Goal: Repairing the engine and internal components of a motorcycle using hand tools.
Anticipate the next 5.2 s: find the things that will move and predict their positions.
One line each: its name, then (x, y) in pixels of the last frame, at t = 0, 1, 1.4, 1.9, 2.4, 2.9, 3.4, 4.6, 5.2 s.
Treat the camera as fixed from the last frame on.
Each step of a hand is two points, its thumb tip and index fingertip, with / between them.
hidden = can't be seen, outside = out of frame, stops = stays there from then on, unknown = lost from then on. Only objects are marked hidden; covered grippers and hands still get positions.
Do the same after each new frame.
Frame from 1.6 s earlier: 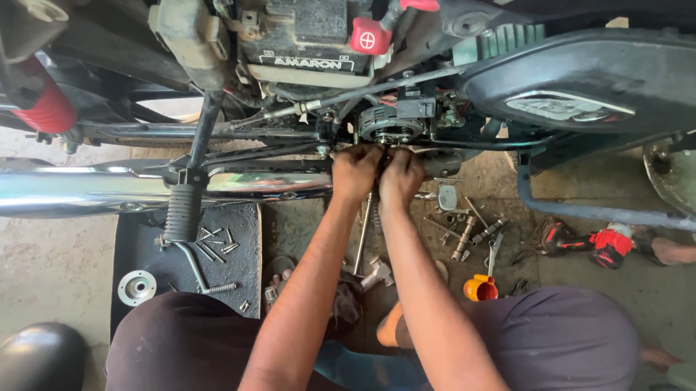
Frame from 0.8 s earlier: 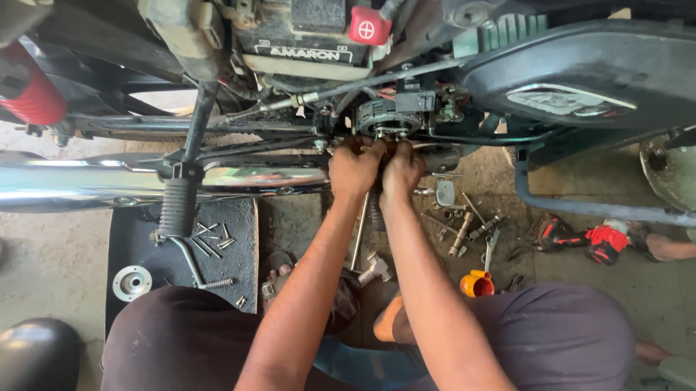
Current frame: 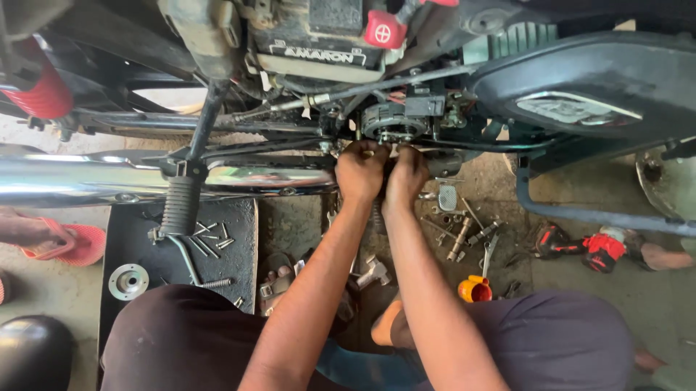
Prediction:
metal hammer: (367, 279) (361, 281) (377, 314) (341, 351) (326, 305) (296, 252) (337, 283) (385, 334) (375, 304)
left hand: (385, 144)/(378, 145) (349, 255)/(336, 246) outside/(427, 5) (313, 47)/(401, 70) (349, 55)/(364, 51) (393, 60)/(405, 46) (359, 341)/(351, 332) (347, 325)/(329, 307) (336, 351)/(332, 337)
right hand: (405, 148)/(393, 147) (380, 140)/(377, 148) (395, 139)/(381, 146) (394, 140)/(379, 145) (392, 145)/(384, 152) (385, 131)/(382, 135) (390, 134)/(387, 133) outside outside

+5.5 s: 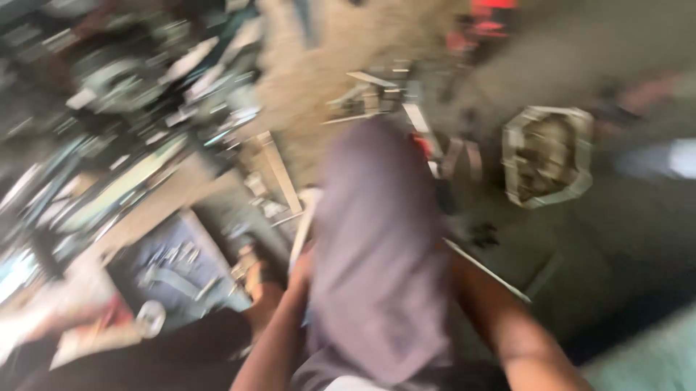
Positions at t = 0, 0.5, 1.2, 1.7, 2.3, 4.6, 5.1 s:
blue T-handle socket wrench: outside outside outside outside outside hidden (401, 156)
metal hammer: (302, 230) (320, 219) (315, 210) (296, 204) hidden (290, 223) (290, 223)
left hand: (334, 262)/(331, 251) (308, 234)/(301, 230) (324, 226)/(306, 228) (303, 228)/(298, 223) (310, 257)/(307, 250) (156, 274)/(186, 248) (182, 167)/(190, 160)
right hand: (393, 215)/(400, 211) (376, 213)/(381, 202) outside (483, 290)/(486, 286) (605, 233)/(615, 224) unknown

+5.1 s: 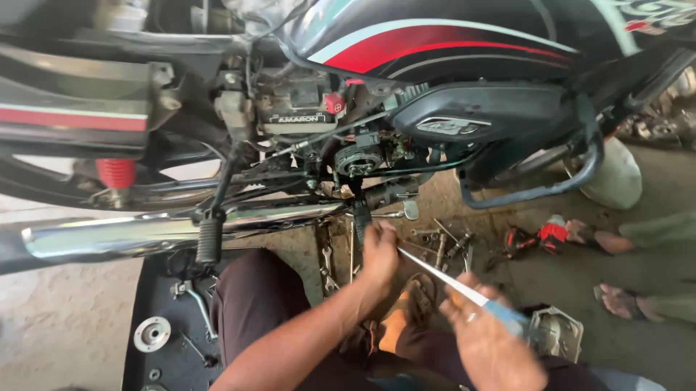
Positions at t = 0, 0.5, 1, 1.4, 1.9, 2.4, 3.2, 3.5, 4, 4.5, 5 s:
blue T-handle socket wrench: (462, 289) (434, 275) (406, 263) (413, 269) (412, 261) (404, 263) (396, 272) (399, 265) (407, 260) (403, 260) (401, 264)
left hand: (393, 230)/(393, 227) (387, 184)/(389, 189) (384, 187)/(388, 194) (385, 202)/(396, 213) (385, 194)/(395, 204) (379, 189)/(391, 198) (369, 200)/(376, 208) (364, 201)/(366, 194) (359, 187)/(357, 178) stops
right hand: (500, 316)/(473, 292) (453, 301)/(434, 287) (400, 290)/(402, 275) (421, 291)/(397, 295) (452, 308)/(445, 338) (444, 314)/(428, 323) (397, 303)/(391, 289) (393, 297)/(389, 287) (393, 294)/(392, 284) (396, 290)/(385, 283) (409, 302)/(390, 310)

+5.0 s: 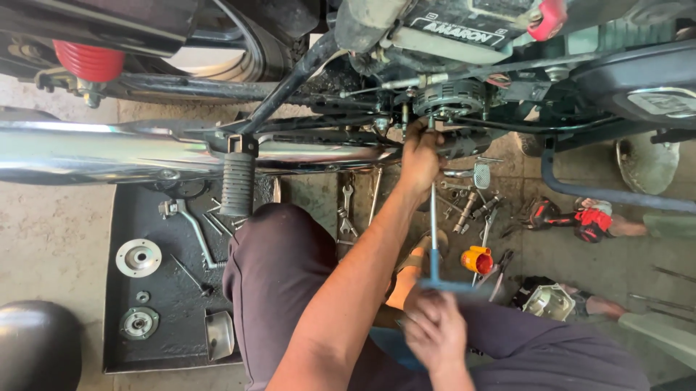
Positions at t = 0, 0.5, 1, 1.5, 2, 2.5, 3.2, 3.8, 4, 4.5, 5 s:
left hand: (435, 135)/(433, 118) (441, 126)/(438, 118) (438, 131)/(431, 115) (437, 131)/(433, 114) (444, 124)/(434, 118) (447, 127)/(446, 127) (438, 126)/(433, 117) stops
right hand: (460, 284)/(438, 290) (446, 296)/(454, 283) (449, 275)/(430, 279) (425, 283)/(432, 278) (441, 298)/(443, 290) (438, 274)/(438, 261) (430, 265)/(429, 246) (447, 262)/(418, 257) (439, 281)/(422, 287) (435, 281)/(425, 289) (416, 292)/(417, 288)

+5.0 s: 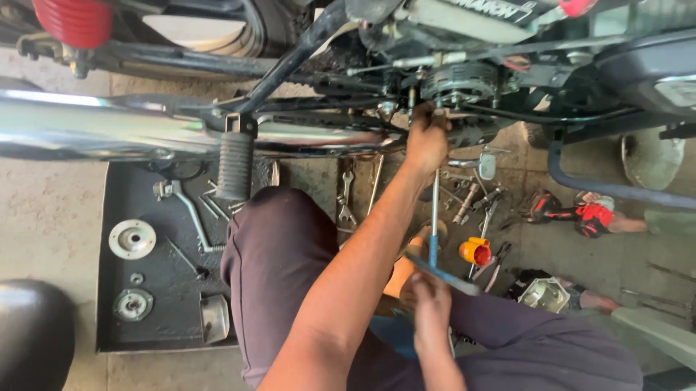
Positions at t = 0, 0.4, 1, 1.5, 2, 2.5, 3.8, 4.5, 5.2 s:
left hand: (443, 119)/(440, 104) (444, 109)/(447, 112) (440, 123)/(425, 99) (447, 120)/(431, 90) (447, 128)/(439, 97) (440, 126)/(435, 113) (446, 138)/(438, 133) (438, 127)/(446, 139) (433, 117)/(439, 126)
right hand: (416, 282)/(416, 278) (439, 269)/(420, 270) (430, 271)/(426, 259) (435, 271)/(431, 249) (447, 261)/(420, 262) (443, 263)/(418, 264) (444, 261)/(423, 250) (418, 257)/(412, 223) (412, 237)/(408, 234)

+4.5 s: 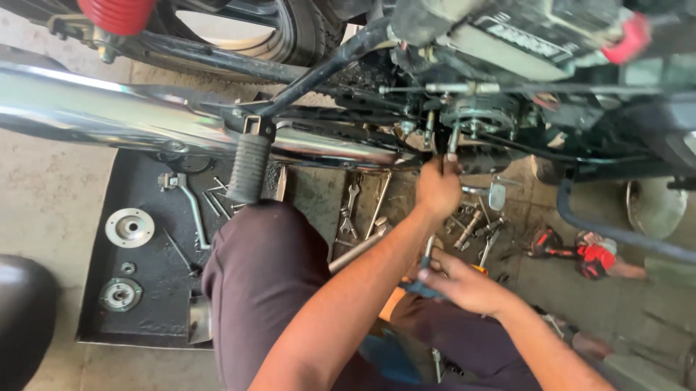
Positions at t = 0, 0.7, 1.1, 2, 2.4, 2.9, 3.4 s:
blue T-handle socket wrench: (432, 239) (426, 239) (431, 225) (429, 242) (432, 251) (441, 242) (434, 243)
left hand: (451, 155)/(456, 167) (446, 144)/(451, 153) (437, 143)/(435, 122) (449, 154)/(452, 162) (461, 160)/(465, 167) (454, 156)/(459, 169) (453, 150)/(455, 167)
right hand: (419, 283)/(415, 248) (413, 261)/(409, 257) (422, 258)/(414, 249) (426, 259)/(413, 244) (444, 305)/(440, 286) (427, 291)/(413, 294) (421, 310)/(427, 304)

